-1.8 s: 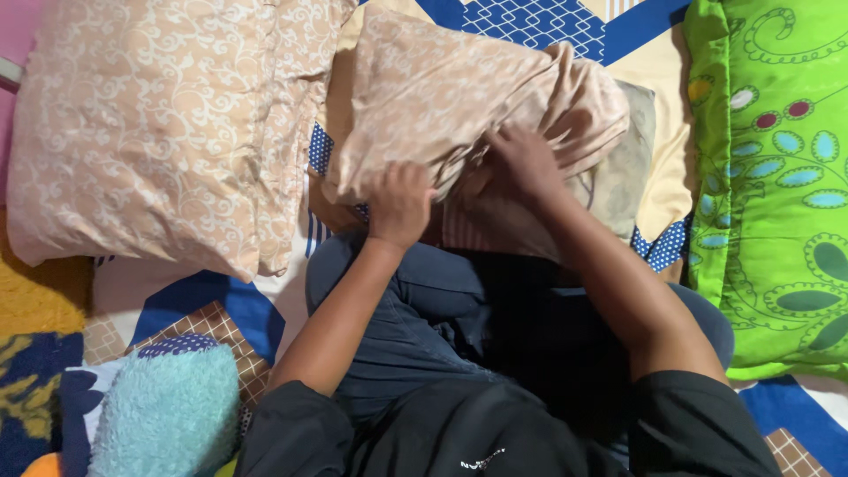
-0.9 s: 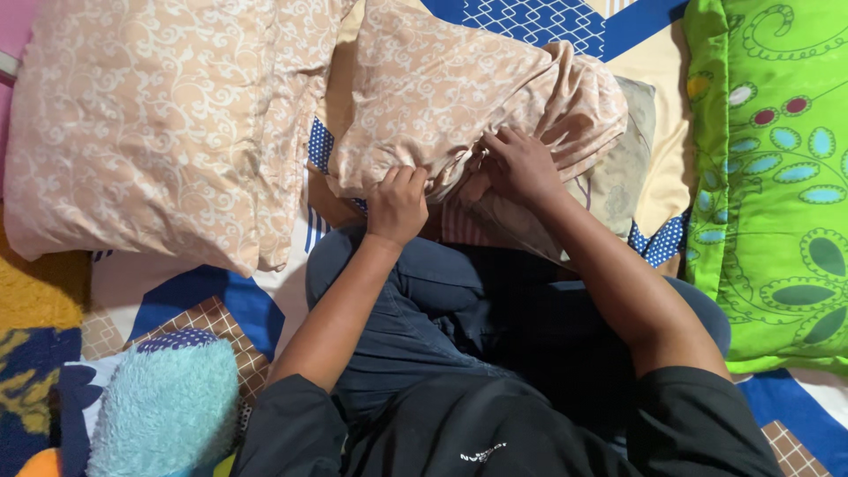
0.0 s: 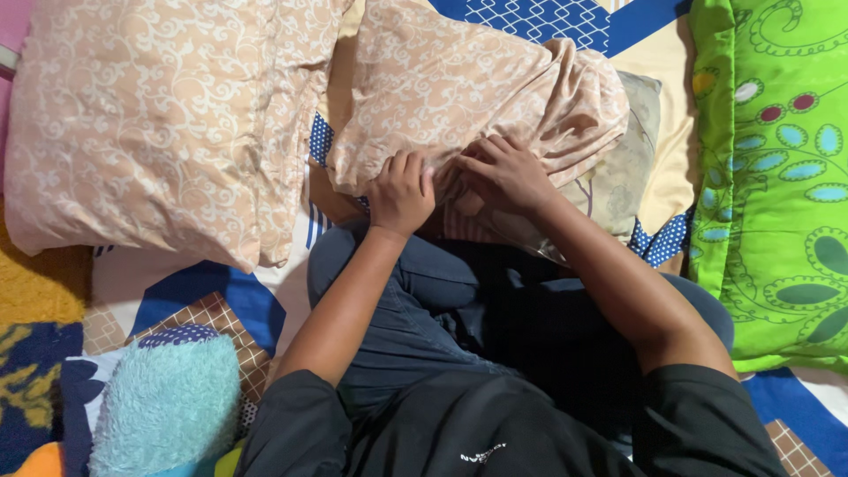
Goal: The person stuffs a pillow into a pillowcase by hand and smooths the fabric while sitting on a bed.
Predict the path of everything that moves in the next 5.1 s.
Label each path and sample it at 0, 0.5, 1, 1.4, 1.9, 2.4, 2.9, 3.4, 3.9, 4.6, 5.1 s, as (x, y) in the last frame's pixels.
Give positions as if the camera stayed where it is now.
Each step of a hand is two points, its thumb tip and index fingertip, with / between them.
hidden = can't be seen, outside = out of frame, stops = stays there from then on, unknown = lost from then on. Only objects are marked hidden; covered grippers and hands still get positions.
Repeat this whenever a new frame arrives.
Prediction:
peach swirl-patterned pillowcase: (466, 93) (469, 96) (490, 90) (488, 92) (487, 94) (496, 96) (476, 94) (484, 89) (480, 87) (484, 87) (489, 84)
grey-beige floral pillow: (606, 186) (605, 190) (620, 185) (624, 182) (615, 188) (624, 187) (604, 186) stops
left hand: (428, 171)/(421, 161) (442, 183)/(446, 175) (368, 133)/(367, 132) (357, 111)/(358, 117) (349, 112)/(351, 116) (359, 113)/(351, 105) (431, 162)/(423, 161) (418, 168)/(399, 167) (435, 164)/(431, 164) (409, 178)/(403, 179) (413, 175)/(404, 176)
right hand: (466, 179)/(456, 158) (468, 188)/(462, 171) (516, 170)/(498, 147) (506, 177)/(476, 156) (487, 220)/(470, 208) (507, 201)/(506, 182) (460, 188)/(467, 176) (433, 166)/(448, 151) (439, 167)/(448, 152) (459, 165)/(461, 154) (458, 165)/(461, 154)

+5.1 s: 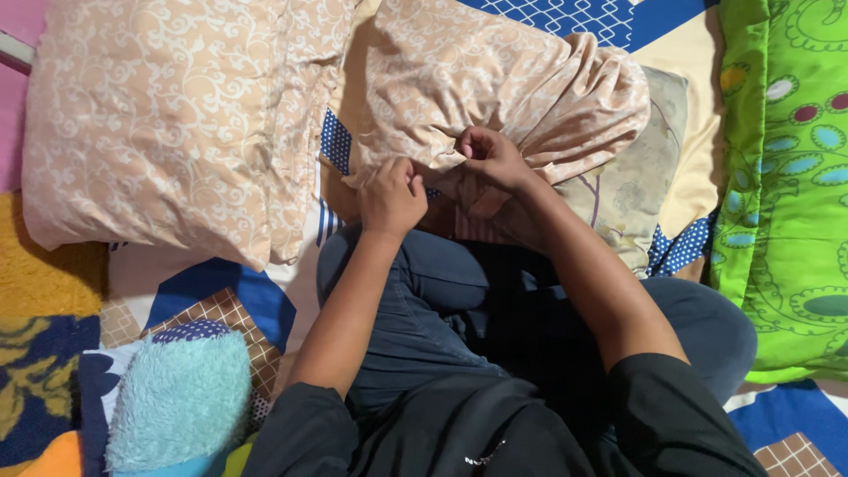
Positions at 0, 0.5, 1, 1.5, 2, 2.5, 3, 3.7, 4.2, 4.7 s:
peach swirl-patterned pillowcase: (497, 85) (497, 89) (496, 89) (499, 88) (500, 89) (498, 93) (501, 87) (498, 96) (499, 109) (485, 111)
grey-beige floral pillow: (620, 191) (619, 192) (618, 191) (621, 192) (623, 192) (623, 193) (627, 190) (633, 186) (641, 180) (606, 226)
left hand: (419, 178)/(410, 179) (430, 171)/(419, 172) (432, 170)/(417, 176) (424, 165)/(417, 168) (420, 172)/(418, 162) (453, 179)/(447, 181) (371, 138)/(366, 148) (362, 114)/(359, 118) (351, 119)/(345, 117) (533, 228)/(539, 216)
right hand: (465, 167)/(468, 155) (464, 168)/(465, 160) (464, 165)/(468, 159) (451, 168)/(448, 150) (456, 170)/(449, 158) (446, 186)/(451, 171) (473, 154)/(477, 144) (515, 205)/(494, 191) (552, 224)/(528, 211) (625, 87)/(629, 96)

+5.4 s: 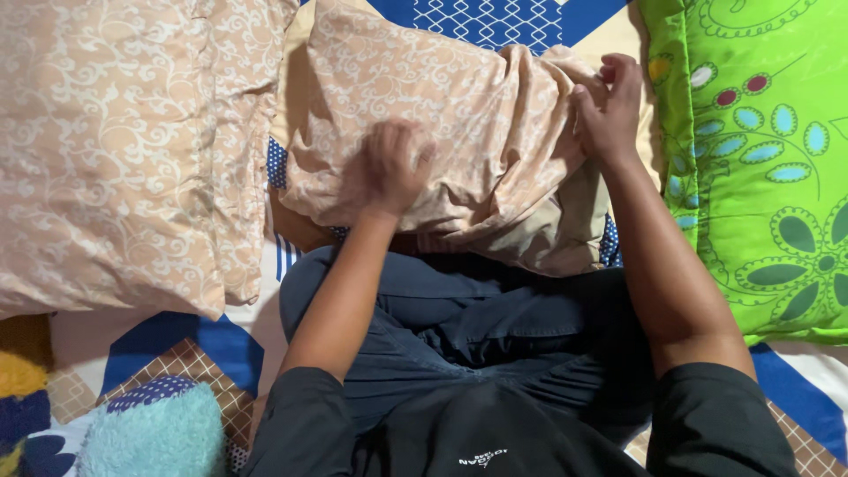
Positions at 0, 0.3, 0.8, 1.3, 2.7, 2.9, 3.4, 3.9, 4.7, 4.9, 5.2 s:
peach swirl-patterned pillowcase: (440, 126) (422, 118) (424, 130) (438, 70) (394, 104) (392, 100) (393, 100) (403, 103) (414, 79) stops
grey-beige floral pillow: (559, 223) (559, 215) (562, 214) (597, 139) (555, 132) (551, 125) (524, 175) (523, 204) (557, 123) (569, 119) (575, 114)
left hand: (438, 146)/(420, 125) (407, 131)/(368, 103) (435, 113)/(439, 48) (411, 36)/(427, 14) (466, 207)/(461, 203) (482, 148)/(454, 129) (496, 88)/(483, 73) (546, 97)/(556, 85) (451, 141)/(450, 125) (455, 158)/(443, 144) (487, 171)/(477, 169)
right hand: (583, 90)/(606, 64) (533, 118)/(549, 74) (519, 128)/(524, 71) (547, 46)/(550, 33) (482, 236)/(465, 222) (489, 200)/(477, 179) (531, 134)/(560, 87) (513, 131)/(523, 124) (469, 203)/(471, 154) (489, 180)/(478, 142) (480, 163)/(480, 144)

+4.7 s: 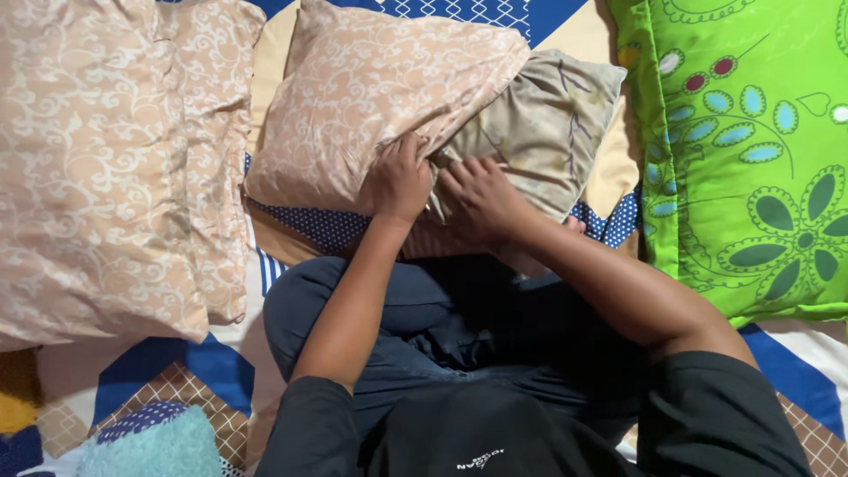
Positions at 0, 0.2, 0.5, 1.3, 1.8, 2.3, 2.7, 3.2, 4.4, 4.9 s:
peach swirl-patterned pillowcase: (382, 99) (384, 99) (385, 101) (405, 113) (390, 109) (393, 115) (391, 116) (403, 120) (397, 102) (398, 104)
grey-beige floral pillow: (533, 135) (543, 132) (550, 126) (572, 123) (555, 130) (544, 160) (533, 170) (522, 209) (555, 117) (558, 117)
left hand: (425, 160)/(423, 144) (430, 179)/(416, 166) (464, 190)/(454, 189) (378, 157)/(348, 139) (471, 201)/(440, 192) (458, 197)/(457, 194) (488, 145)/(476, 127) (546, 84)/(552, 75) (460, 186)/(446, 182) (422, 158)/(413, 161)
right hand: (450, 222)/(448, 172) (468, 197)/(453, 160) (458, 179)/(456, 160) (515, 106)/(505, 94) (488, 134)/(486, 124) (603, 66)/(636, 47) (564, 106)/(573, 90) (531, 122)/(532, 88) (480, 173)/(495, 161) (491, 170)/(490, 153)

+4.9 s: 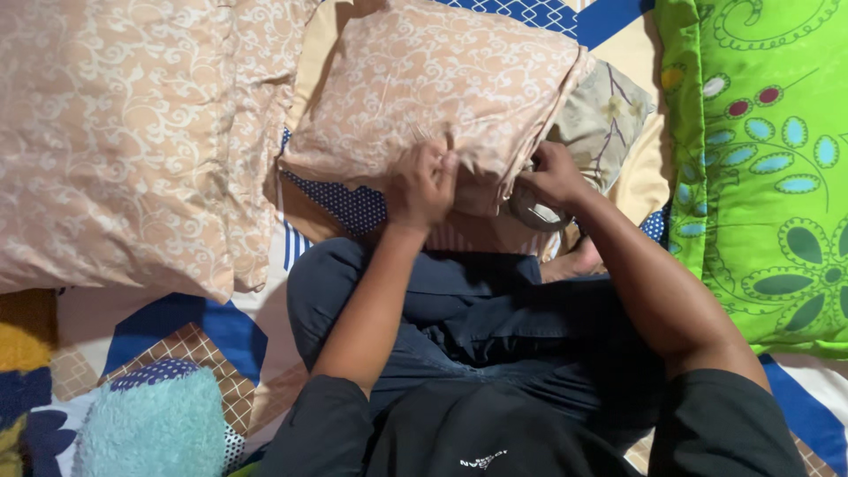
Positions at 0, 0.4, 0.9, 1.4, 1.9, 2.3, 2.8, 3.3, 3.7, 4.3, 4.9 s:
peach swirl-patterned pillowcase: (435, 98) (436, 95) (438, 97) (436, 104) (438, 103) (435, 95) (434, 97) (434, 94) (432, 97) (435, 115) (437, 134)
grey-beige floral pillow: (594, 130) (595, 125) (594, 133) (602, 125) (594, 147) (585, 139) (584, 140) (587, 138) (588, 138) (597, 144) (598, 137)
left hand: (454, 154)/(444, 156) (514, 210)/(486, 188) (485, 185)/(480, 179) (520, 217)/(504, 209) (347, 158)/(328, 172) (368, 156)/(366, 166) (372, 158)/(368, 174) (377, 161)/(376, 174) (414, 173)/(405, 170) (346, 106)/(291, 108) (371, 138)/(333, 108)
right hand: (517, 175)/(517, 158) (513, 171)/(516, 156) (527, 219)/(506, 165) (532, 180)/(523, 155) (449, 219)/(440, 180) (470, 192)/(445, 168) (463, 183)/(447, 171) (462, 181)/(446, 172) (473, 184)/(463, 177) (484, 183)/(481, 155) (481, 163)/(480, 150)

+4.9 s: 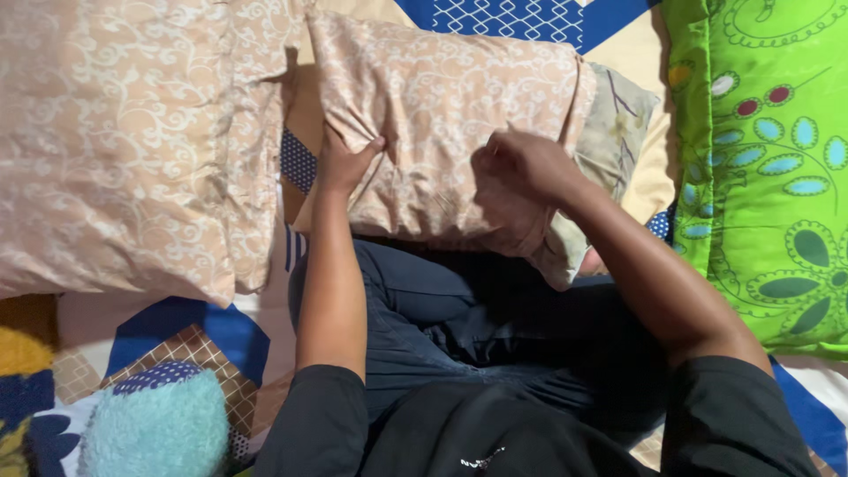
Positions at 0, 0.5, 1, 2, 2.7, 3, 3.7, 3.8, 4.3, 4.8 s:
peach swirl-patterned pillowcase: (448, 135) (457, 142) (463, 146) (477, 137) (471, 127) (466, 128) (458, 128) (459, 129) (462, 140) (465, 127)
grey-beige floral pillow: (610, 139) (617, 128) (631, 134) (600, 208) (620, 160) (620, 156) (619, 157) (621, 156) (604, 208) (617, 171)
left hand: (382, 139)/(344, 109) (400, 169)/(373, 131) (404, 165)/(358, 116) (436, 146)/(419, 151) (364, 116)/(344, 109) (353, 124)/(351, 124) (357, 123)/(355, 127) (355, 129)/(351, 134) (479, 170)/(480, 149) (625, 83)/(611, 56)
right hand: (492, 164)/(491, 152) (500, 68)/(513, 69) (550, 43)/(550, 54) (652, 68)/(653, 83) (421, 229)/(406, 209) (424, 236)/(416, 218) (438, 245)/(425, 240) (438, 240)/(421, 229) (626, 88)/(650, 69) (657, 102)/(651, 86)

